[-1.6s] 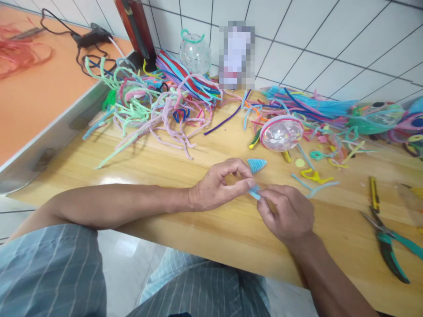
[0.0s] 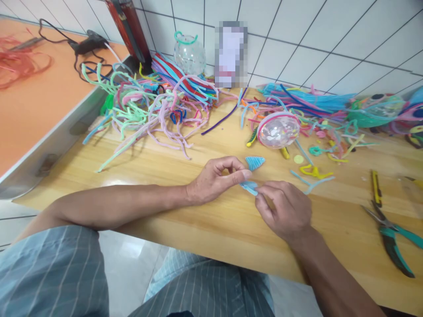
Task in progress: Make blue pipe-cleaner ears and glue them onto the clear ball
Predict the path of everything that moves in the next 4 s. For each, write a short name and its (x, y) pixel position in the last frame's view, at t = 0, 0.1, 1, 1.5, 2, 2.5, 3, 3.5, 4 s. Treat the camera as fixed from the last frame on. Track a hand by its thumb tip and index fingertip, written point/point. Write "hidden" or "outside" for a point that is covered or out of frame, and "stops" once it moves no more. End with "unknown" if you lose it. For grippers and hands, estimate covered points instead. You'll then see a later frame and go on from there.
left hand: (254, 177)/(245, 180) (254, 177)/(246, 182) (252, 170)/(239, 184) (249, 159)/(243, 175) (251, 170)/(243, 173) (250, 172)/(242, 175) (248, 174)/(243, 176) (251, 172)/(245, 174) (250, 171)/(246, 173)

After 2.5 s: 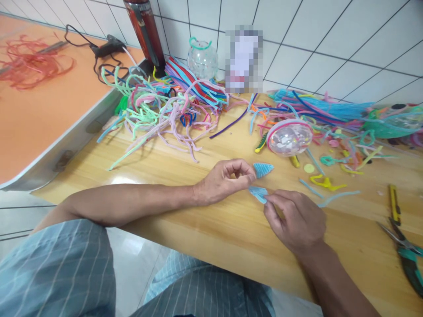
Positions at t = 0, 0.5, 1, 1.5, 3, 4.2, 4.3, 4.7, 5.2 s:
light blue woven pipe-cleaner ear with long tail: (258, 193) (258, 193) (258, 194) (258, 193) (259, 193) (268, 195) (267, 197) (267, 202) (266, 207)
left hand: (260, 181)/(251, 182) (257, 182)/(251, 183) (261, 180)/(254, 181) (260, 179)/(254, 180) (256, 169)/(256, 179) (259, 180)/(259, 186) (261, 184)/(261, 189) (261, 218)/(268, 199) (258, 216)/(261, 211)
right hand: (268, 197)/(265, 199) (268, 198)/(264, 198) (267, 197)/(264, 199) (267, 197)/(265, 199) (270, 197)/(266, 201) (282, 197)/(276, 199) (283, 202)/(273, 203) (280, 206)/(270, 207) (283, 202)/(282, 199)

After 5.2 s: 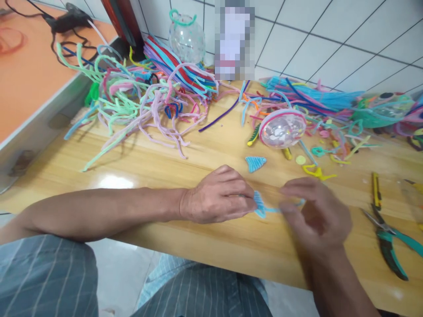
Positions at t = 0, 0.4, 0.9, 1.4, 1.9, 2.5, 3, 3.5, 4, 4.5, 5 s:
light blue woven pipe-cleaner ear with long tail: (259, 204) (259, 210) (259, 218) (258, 222) (258, 214) (255, 193) (255, 196) (258, 194) (259, 190) (255, 190) (254, 194)
left hand: (250, 214)/(254, 209) (251, 218)/(249, 220) (252, 223)/(251, 224) (251, 226)/(249, 228) (250, 218)/(253, 218) (246, 191)/(246, 194) (247, 194)/(248, 198) (257, 196)/(249, 193) (262, 200)/(256, 185) (262, 197)/(253, 194) (257, 197)/(255, 197)
right hand: (276, 197)/(275, 194) (265, 192)/(256, 195) (286, 179)/(290, 190) (266, 190)/(264, 196) (328, 182)/(323, 193) (357, 214)/(351, 208) (368, 225)/(366, 219) (266, 200)/(265, 188) (268, 185)/(266, 191) (261, 188)/(263, 194) (255, 192)/(260, 195)

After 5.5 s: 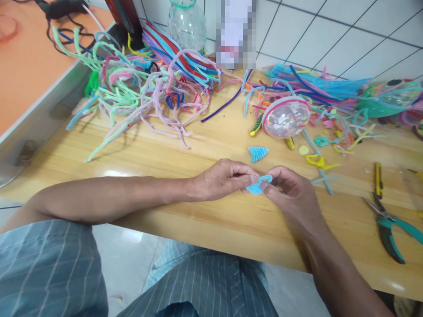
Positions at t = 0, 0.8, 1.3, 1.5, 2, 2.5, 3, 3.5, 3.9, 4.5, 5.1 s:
light blue woven pipe-cleaner ear with long tail: (258, 185) (255, 186) (254, 180) (254, 181) (255, 181) (253, 182) (254, 183) (254, 188) (249, 173) (249, 167) (251, 169)
left hand: (259, 182)/(261, 188) (259, 184)/(258, 189) (258, 175)/(254, 180) (258, 176)/(254, 181) (265, 177)/(253, 184) (266, 177)/(254, 181) (268, 178)/(254, 183) (267, 178)/(256, 183) (255, 180)/(258, 178) (262, 177)/(252, 177) (262, 174)/(250, 181)
right hand: (260, 183)/(263, 185) (258, 184)/(261, 187) (263, 180)/(264, 183) (260, 179)/(261, 185) (260, 180)/(264, 186) (263, 178)/(264, 185) (264, 179)/(265, 186) (269, 183)/(262, 181) (263, 176)/(259, 173) (259, 172)/(262, 172) (259, 173)/(262, 175)

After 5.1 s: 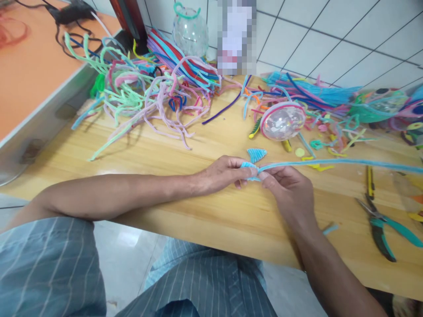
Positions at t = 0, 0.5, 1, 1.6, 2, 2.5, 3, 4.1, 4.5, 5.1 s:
left hand: (261, 174)/(250, 181) (269, 175)/(248, 182) (262, 176)/(249, 180) (262, 179)/(250, 180) (256, 173)/(249, 176) (257, 170)/(251, 174) (261, 170)/(254, 176) (269, 177)/(253, 176) (264, 166)/(251, 169) (269, 175)/(259, 175)
right hand: (258, 173)/(260, 175) (261, 173)/(261, 172) (261, 174)/(260, 174) (262, 174)/(260, 176) (259, 179)/(253, 175) (262, 180)/(255, 173) (257, 172)/(260, 172) (246, 181)/(260, 175) (252, 176)/(255, 175) (249, 179)/(258, 180)

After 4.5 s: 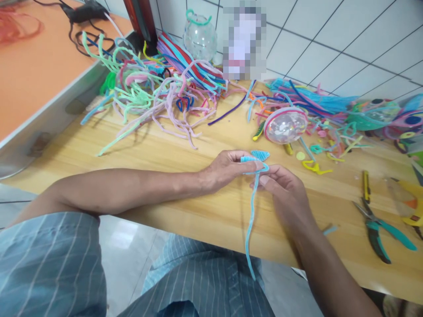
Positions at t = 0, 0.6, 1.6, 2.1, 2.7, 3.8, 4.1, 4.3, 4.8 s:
light blue woven pipe-cleaner ear with long tail: (255, 165) (257, 168) (259, 179) (253, 170) (253, 171) (253, 162) (255, 164) (259, 167) (257, 164)
left hand: (270, 167)/(256, 169) (275, 175)/(263, 176) (253, 183)/(267, 179) (257, 176)/(257, 177) (267, 180)/(254, 182) (264, 169)/(254, 173) (270, 173)/(260, 175) (272, 173)/(260, 177) (270, 168)/(264, 172)
right hand: (257, 176)/(259, 176) (254, 179)/(262, 180) (260, 178)/(263, 183) (266, 174)/(269, 174) (263, 176)/(268, 167) (262, 185)/(256, 186) (265, 185)/(258, 187) (264, 185)/(260, 183) (262, 175)/(261, 181)

